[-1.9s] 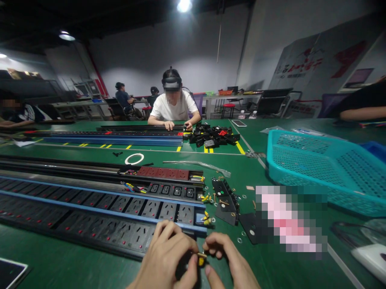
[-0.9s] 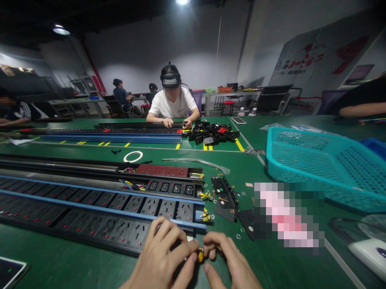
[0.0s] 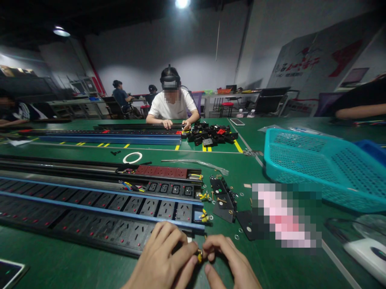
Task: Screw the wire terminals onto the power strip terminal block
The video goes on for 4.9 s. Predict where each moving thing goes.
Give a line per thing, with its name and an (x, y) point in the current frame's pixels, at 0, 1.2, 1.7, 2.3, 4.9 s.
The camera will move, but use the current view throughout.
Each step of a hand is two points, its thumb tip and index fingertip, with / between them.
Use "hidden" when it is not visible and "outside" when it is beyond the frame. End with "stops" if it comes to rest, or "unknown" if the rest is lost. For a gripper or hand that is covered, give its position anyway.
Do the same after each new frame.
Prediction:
brass bolt: (200, 251) (203, 253) stops
left hand: (190, 254)/(198, 251) (201, 269)/(200, 252) (193, 265)/(203, 236) (197, 278)/(206, 248) (194, 250)/(200, 254)
right hand: (213, 269)/(203, 254) (212, 269)/(201, 254) (210, 256)/(203, 246) (224, 226)/(210, 215) unknown

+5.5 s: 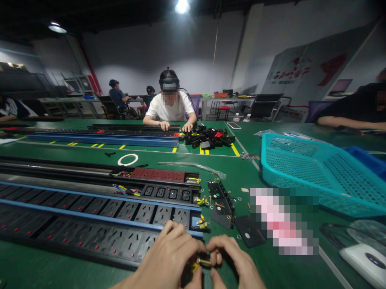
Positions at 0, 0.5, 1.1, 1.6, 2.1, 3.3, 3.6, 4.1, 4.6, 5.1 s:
black metal end bracket: (222, 218) (222, 218) (222, 218) (222, 218) (222, 218) (222, 218) (222, 218) (227, 215) (242, 216) (233, 238)
right hand: (221, 269)/(208, 256) (221, 267)/(208, 255) (220, 268)/(218, 272) (217, 266)/(215, 268) (216, 264)/(214, 269) (213, 265)/(208, 257) (225, 228)/(221, 219) (232, 219)/(228, 197) (243, 217)/(238, 192) (242, 236)/(237, 220)

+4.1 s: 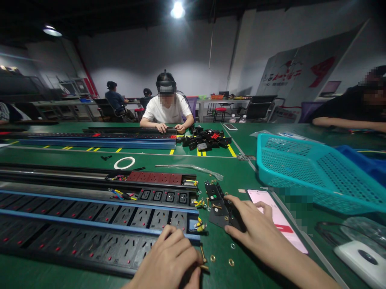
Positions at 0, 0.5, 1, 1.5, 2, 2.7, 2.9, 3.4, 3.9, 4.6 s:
brass bolt: (203, 254) (203, 254) (203, 254) hidden hidden hidden hidden (207, 252) (217, 248) (217, 248)
black metal end bracket: (223, 217) (238, 218) (229, 241) (214, 271) (210, 270) (205, 273) stops
left hand: (190, 263)/(201, 269) (193, 265)/(201, 271) (191, 265)/(198, 271) (188, 265)/(192, 273) (190, 267)/(193, 274) (193, 279)/(204, 253) (188, 281)/(202, 261) (186, 281)/(201, 261) (188, 275)/(199, 265) (186, 281)/(203, 254)
right hand: (230, 221)/(225, 198) (239, 218)/(234, 193) (239, 238)/(233, 222) outside/(217, 262) outside/(199, 258) outside/(198, 265) (225, 256)/(209, 253) (225, 253)/(210, 253) (232, 237)/(219, 238) (239, 243)/(232, 247)

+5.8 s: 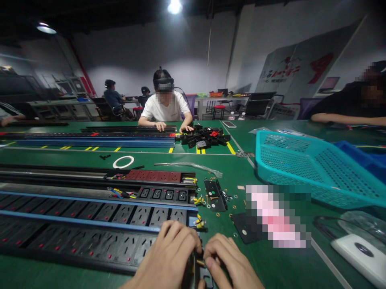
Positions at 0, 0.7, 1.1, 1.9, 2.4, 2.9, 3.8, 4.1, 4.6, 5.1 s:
small brass nut: (232, 257) (232, 257) (232, 257) (232, 257) (232, 257) (232, 257) (232, 258) (210, 259) (205, 265) (205, 265)
left hand: (193, 275)/(197, 259) (195, 273)/(201, 253) (193, 270)/(200, 251) (192, 272)/(201, 259) (192, 272)/(199, 261) (198, 276)/(200, 262) (197, 276)/(205, 256) (195, 276)/(202, 253) (194, 274)/(198, 258) (194, 272)/(199, 256)
right hand: (206, 254)/(206, 265) (213, 270)/(206, 262) (211, 267)/(207, 270) (206, 264)/(204, 266) (202, 260)/(205, 268) (227, 232)/(218, 236) (235, 256)/(224, 257) (217, 258)/(223, 266) (213, 268)/(221, 279) (209, 268)/(216, 278)

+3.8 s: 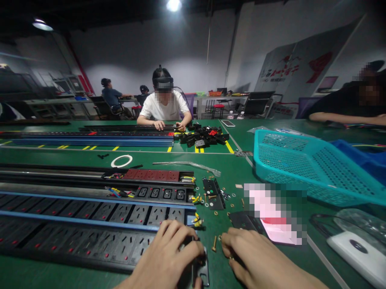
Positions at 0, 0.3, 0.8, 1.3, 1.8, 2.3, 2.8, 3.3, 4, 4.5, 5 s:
small brass nut: (230, 256) (208, 257) (203, 263) (202, 263) (202, 264) (202, 263) (202, 263) (202, 263) hidden hidden hidden
left hand: (194, 274)/(203, 255) (192, 274)/(199, 251) (191, 272)/(196, 256) (191, 270)/(196, 255) (192, 270)/(198, 256) (189, 267)/(198, 254) (188, 269)/(198, 254) (189, 269)/(199, 253) (190, 269)/(198, 255) (189, 269)/(196, 259) (187, 270)/(197, 253)
right hand: (232, 254)/(221, 255) (215, 256)/(220, 264) (210, 266)/(218, 276) (207, 266)/(213, 276) (204, 264)/(211, 279) (204, 264)/(211, 278) (203, 260)/(204, 268) (213, 256)/(205, 262) (207, 262)/(201, 264) (205, 259)/(200, 263) (213, 257)/(201, 261)

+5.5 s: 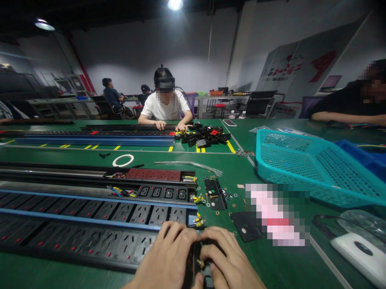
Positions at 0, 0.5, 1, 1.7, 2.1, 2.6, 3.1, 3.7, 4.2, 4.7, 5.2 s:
left hand: (192, 269)/(200, 248) (192, 269)/(200, 246) (193, 270)/(199, 238) (194, 270)/(199, 239) (192, 270)/(199, 238) (192, 269)/(199, 239) (194, 270)/(200, 241) (192, 269)/(200, 240) (191, 268)/(200, 240) (192, 271)/(201, 239) (190, 272)/(199, 238)
right hand: (219, 260)/(202, 261) (215, 259)/(202, 261) (209, 261)/(202, 261) (208, 262)/(201, 262) (210, 262)/(202, 261) (208, 260)/(201, 262) (209, 263)/(202, 261) (210, 261)/(203, 262) (207, 261)/(201, 262) (214, 243)/(207, 243) (233, 200)/(226, 199)

